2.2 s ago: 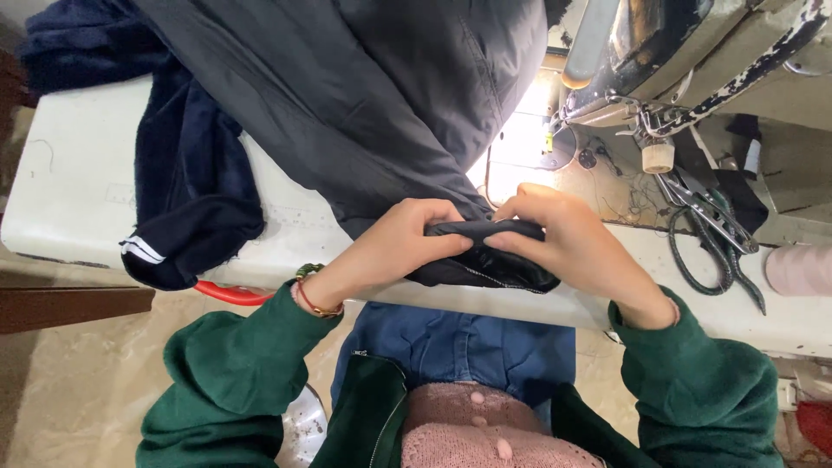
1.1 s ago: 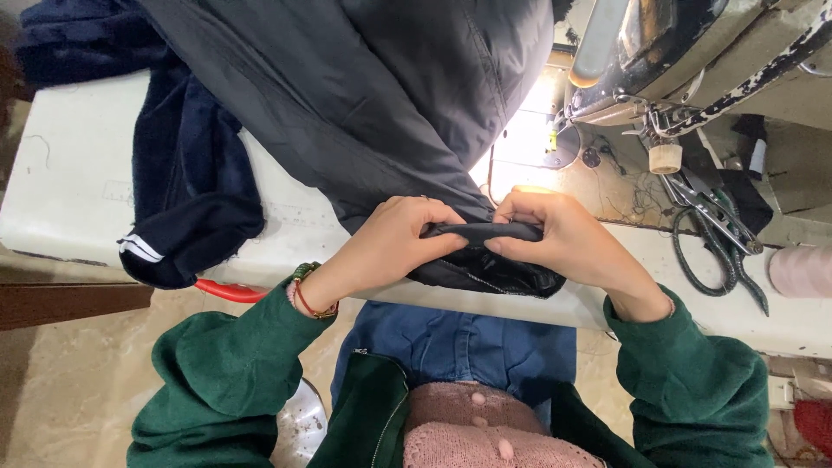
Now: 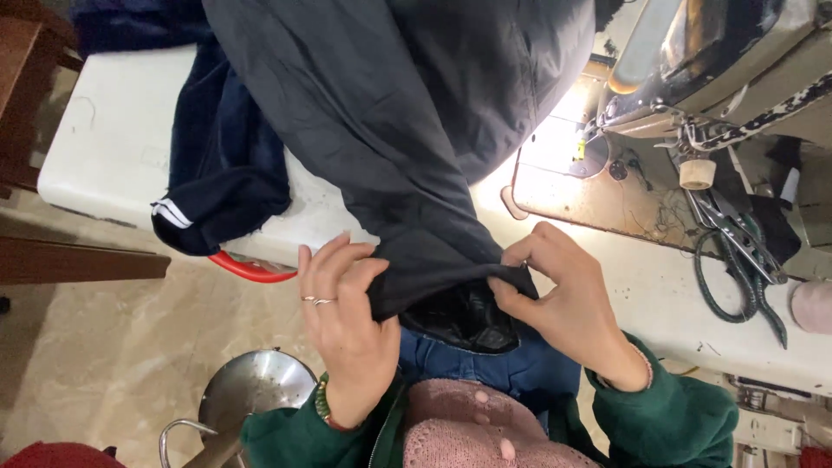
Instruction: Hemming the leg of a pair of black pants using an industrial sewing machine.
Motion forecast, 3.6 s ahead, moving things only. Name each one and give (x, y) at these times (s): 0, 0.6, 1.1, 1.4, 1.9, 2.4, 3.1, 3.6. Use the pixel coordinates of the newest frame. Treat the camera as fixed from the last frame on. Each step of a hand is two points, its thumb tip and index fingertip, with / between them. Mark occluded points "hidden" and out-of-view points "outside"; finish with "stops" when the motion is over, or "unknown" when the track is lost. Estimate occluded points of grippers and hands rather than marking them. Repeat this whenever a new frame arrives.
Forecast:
sewing needle with white thread: hidden hidden hidden hidden hidden (507, 233) (494, 218) hidden
left hand: (370, 277)/(387, 265) (408, 253)/(440, 255) (455, 222)/(432, 260) (464, 229)/(468, 209) (479, 244)/(484, 250) (471, 239)/(465, 246) (480, 247)/(483, 252) (480, 248)/(484, 254)
right hand: (497, 278)/(509, 276) (505, 252)/(507, 246) (501, 256)/(503, 245) (501, 257)/(502, 242) (494, 242)/(487, 235) (499, 249)/(498, 244) (510, 215)/(498, 216) (512, 231)/(496, 240)

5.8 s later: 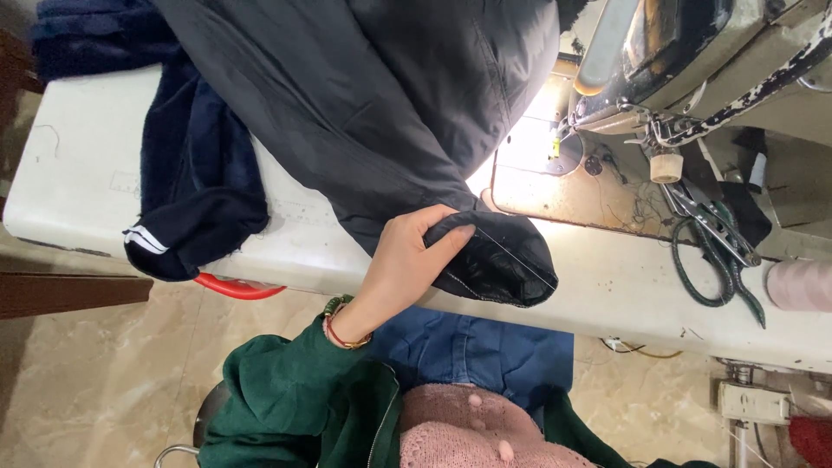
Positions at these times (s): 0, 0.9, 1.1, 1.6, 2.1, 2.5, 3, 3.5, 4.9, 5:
black pants: (391, 113) (392, 112) (393, 112) (391, 109) (391, 116) (386, 118) (381, 116) (382, 115) (392, 133) (388, 137)
left hand: (472, 225)/(476, 231) (470, 227)/(471, 240) (464, 227)/(473, 234) (448, 230)/(464, 224) (454, 240)/(440, 248) (456, 239)/(466, 244) (458, 240)/(472, 244) (471, 230)/(475, 240) (465, 279)/(457, 252) (471, 296)/(444, 260)

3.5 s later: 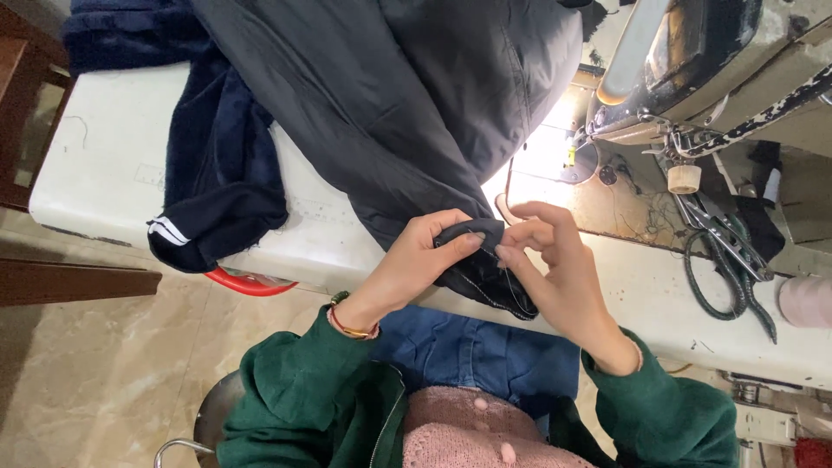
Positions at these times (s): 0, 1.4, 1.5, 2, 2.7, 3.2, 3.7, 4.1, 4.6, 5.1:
black pants: (404, 117) (414, 135) (409, 138) (398, 145) (403, 124) (400, 122) (408, 122) (412, 124) (407, 130) (408, 130)
left hand: (487, 233)/(490, 243) (480, 281)/(472, 254) (484, 298)/(459, 262) (497, 327)/(455, 281) (434, 271)/(424, 243) (410, 277)/(426, 265) (423, 285)/(454, 246) (463, 312)/(456, 270) (465, 263)/(469, 269) (466, 278)/(452, 275)
right hand: (502, 251)/(510, 207) (765, 397)/(750, 362) (587, 349)/(579, 309) (481, 282)/(472, 283) (517, 253)/(504, 244) (500, 274)/(480, 244) (534, 252)/(524, 262) (519, 268)/(515, 266) (500, 281)/(492, 270) (488, 269)/(492, 264)

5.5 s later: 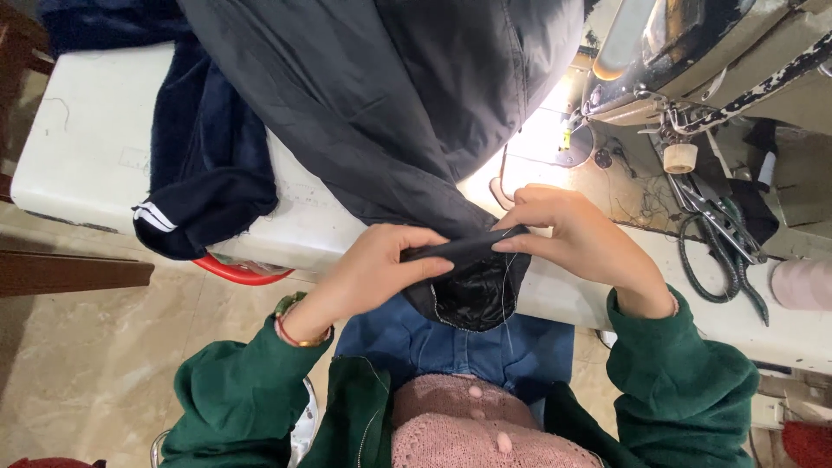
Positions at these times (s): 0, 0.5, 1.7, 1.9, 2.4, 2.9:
sewing needle with white thread: hidden hidden (538, 192) (524, 252) (489, 244) hidden
left hand: (453, 261)/(457, 255) (406, 255)/(429, 227) (468, 242)/(474, 244) (469, 241)/(475, 243) (462, 235)/(461, 258) (475, 255)/(472, 260)
right hand: (496, 248)/(495, 244) (500, 240)/(500, 242) (562, 200)/(542, 192) (544, 256)/(532, 249) (510, 256)/(500, 249) (498, 255)/(492, 251)

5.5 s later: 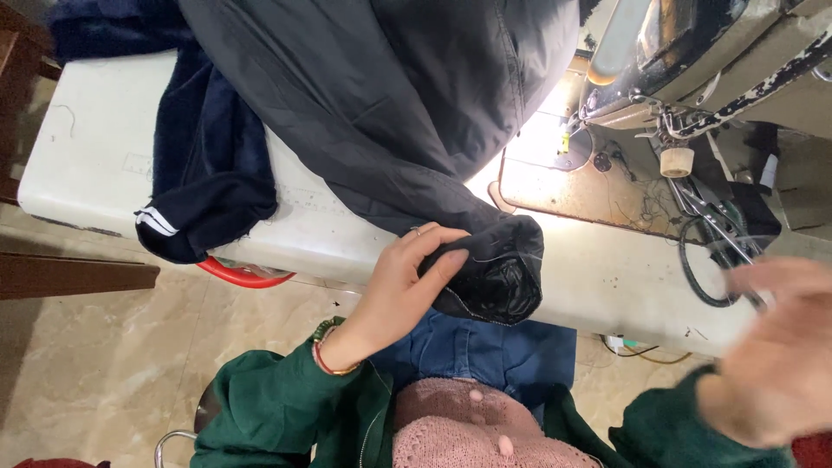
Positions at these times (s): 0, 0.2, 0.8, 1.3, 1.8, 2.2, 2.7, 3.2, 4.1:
left hand: (462, 253)/(474, 241) (472, 268)/(472, 252) (477, 287)/(456, 251) (395, 256)/(414, 251) (428, 269)/(414, 235) (389, 259)/(398, 245) (420, 281)/(447, 267) (419, 277)/(436, 271) (418, 274)/(408, 312)
right hand: (809, 298)/(762, 286) (507, 291)/(493, 264) (506, 255)/(515, 255) (510, 242)/(511, 264) (486, 288)/(488, 257) (493, 273)/(487, 240) (482, 296)/(470, 258) (476, 268)/(456, 257) (460, 288)/(453, 279)

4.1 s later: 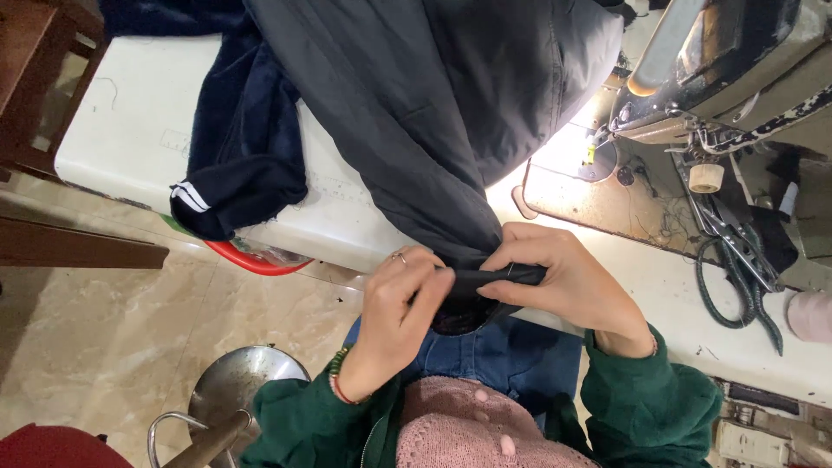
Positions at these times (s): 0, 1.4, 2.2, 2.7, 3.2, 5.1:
sewing needle with white thread: hidden hidden (504, 255) (502, 250) (497, 237) hidden
left hand: (440, 271)/(426, 308) (486, 253)/(492, 252) (485, 260)/(477, 269) (476, 255)/(465, 256) (473, 251)/(479, 263) (490, 268)/(482, 253)
right hand: (479, 288)/(472, 279) (556, 258)/(531, 245) (526, 274)/(516, 261) (523, 253)/(506, 247) (510, 240)/(496, 235) (615, 323)/(582, 288)

